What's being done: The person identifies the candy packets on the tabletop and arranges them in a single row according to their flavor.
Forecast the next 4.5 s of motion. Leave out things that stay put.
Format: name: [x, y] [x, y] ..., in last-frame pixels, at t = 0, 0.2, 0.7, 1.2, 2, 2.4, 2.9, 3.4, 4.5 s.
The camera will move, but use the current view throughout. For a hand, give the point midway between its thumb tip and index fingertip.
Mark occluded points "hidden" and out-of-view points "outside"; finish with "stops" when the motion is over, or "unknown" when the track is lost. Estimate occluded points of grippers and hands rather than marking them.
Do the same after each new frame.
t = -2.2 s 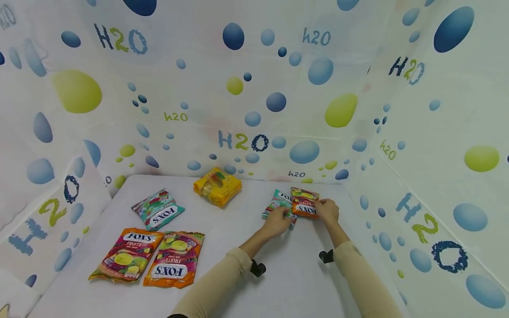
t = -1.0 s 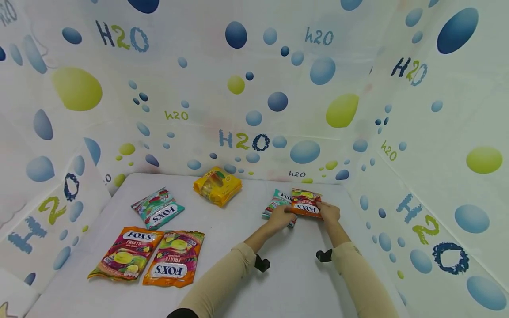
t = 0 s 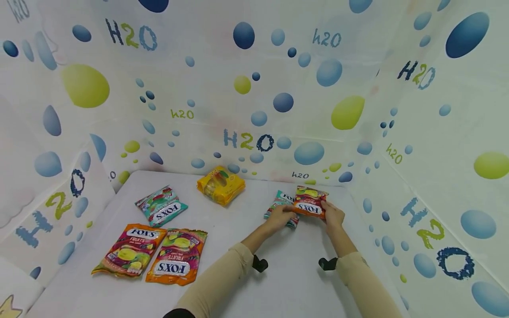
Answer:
orange Fox's fruits candy packet: [309, 202] [308, 202] [304, 202] [297, 202] [290, 204] [288, 204] [282, 206] [275, 208] [262, 216]
left hand: [290, 211] [288, 211] [282, 213] [274, 213] [265, 212] [262, 213] [256, 216] [248, 218] [232, 226]
right hand: [319, 201] [316, 200] [313, 200] [307, 200] [299, 202] [297, 203] [291, 205] [285, 207] [273, 214]

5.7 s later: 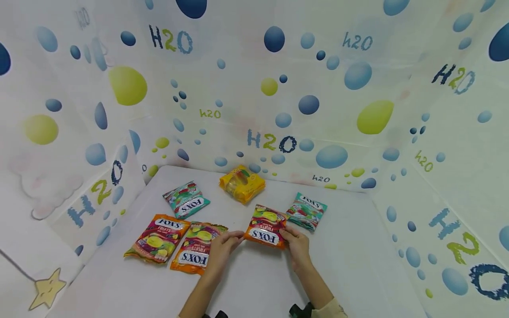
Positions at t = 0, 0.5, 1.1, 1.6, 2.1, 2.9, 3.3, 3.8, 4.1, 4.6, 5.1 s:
orange Fox's fruits candy packet: [266, 226] [257, 233] [247, 240] [242, 244] [240, 249] [238, 249] [238, 250] [233, 252] stops
left hand: [234, 233] [225, 241] [216, 247] [212, 255] [211, 262] [208, 261] [209, 261] [202, 253] [194, 240] [182, 225] [180, 215]
right hand: [276, 226] [266, 232] [256, 239] [251, 245] [250, 248] [248, 246] [248, 246] [249, 242] [252, 231] [232, 218] [217, 214]

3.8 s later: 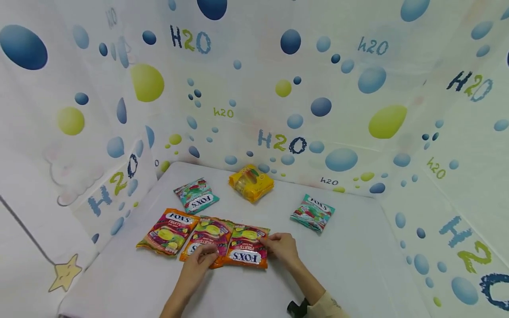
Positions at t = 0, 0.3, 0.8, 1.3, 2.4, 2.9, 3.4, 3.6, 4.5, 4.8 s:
left hand: [211, 248] [204, 235] [193, 220] [191, 210] [185, 202] [184, 200] [180, 199] [177, 199] [172, 197] [173, 195]
right hand: [257, 240] [260, 229] [241, 216] [226, 211] [215, 201] [211, 198] [210, 197] [210, 197] [206, 196] [206, 193]

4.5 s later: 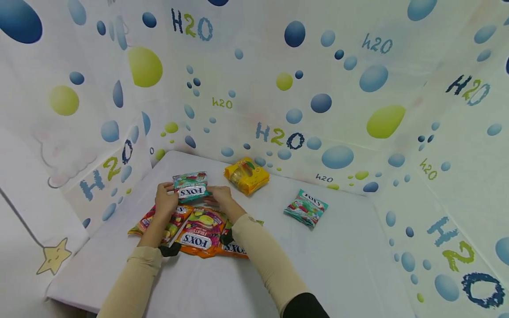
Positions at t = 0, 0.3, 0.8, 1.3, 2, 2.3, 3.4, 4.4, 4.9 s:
teal Fox's mint candy packet: [191, 186] [191, 183] [196, 180] [202, 178] [211, 179] [216, 180] [239, 189] [259, 202] [268, 209]
left hand: [167, 187] [168, 185] [173, 182] [178, 178] [188, 178] [193, 179] [218, 187] [239, 200] [249, 207]
right hand: [202, 187] [201, 184] [205, 182] [211, 180] [220, 181] [226, 184] [249, 193] [268, 208] [277, 215]

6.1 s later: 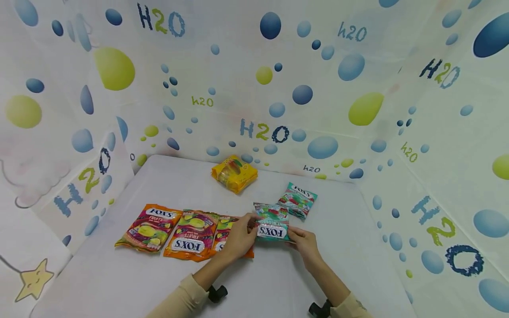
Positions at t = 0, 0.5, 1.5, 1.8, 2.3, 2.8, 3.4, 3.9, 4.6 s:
teal Fox's mint candy packet: [271, 222] [272, 229] [271, 235] stops
left hand: [254, 222] [255, 229] [253, 235] [252, 232] [253, 222] [262, 209] [272, 201] [276, 203] [276, 203]
right hand: [281, 230] [282, 237] [281, 241] [283, 238] [301, 219] [308, 209] [303, 208] stops

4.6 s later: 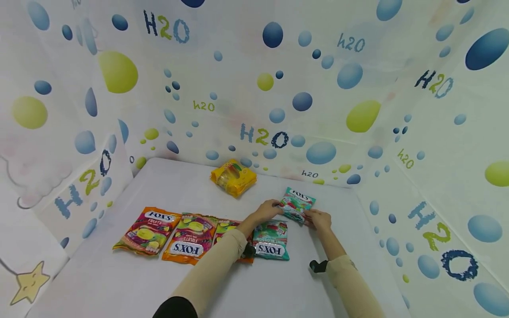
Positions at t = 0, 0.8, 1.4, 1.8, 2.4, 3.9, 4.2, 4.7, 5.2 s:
teal Fox's mint candy packet: [297, 205] [300, 203] [302, 203] [303, 204] [306, 210] [309, 232] [309, 237] [308, 243] [308, 245]
left hand: [275, 207] [278, 206] [281, 206] [283, 211] [288, 219] [292, 244] [291, 249] [290, 256] [289, 260]
right hand: [300, 210] [303, 207] [307, 207] [310, 208] [314, 214] [319, 236] [319, 242] [317, 246] [316, 248]

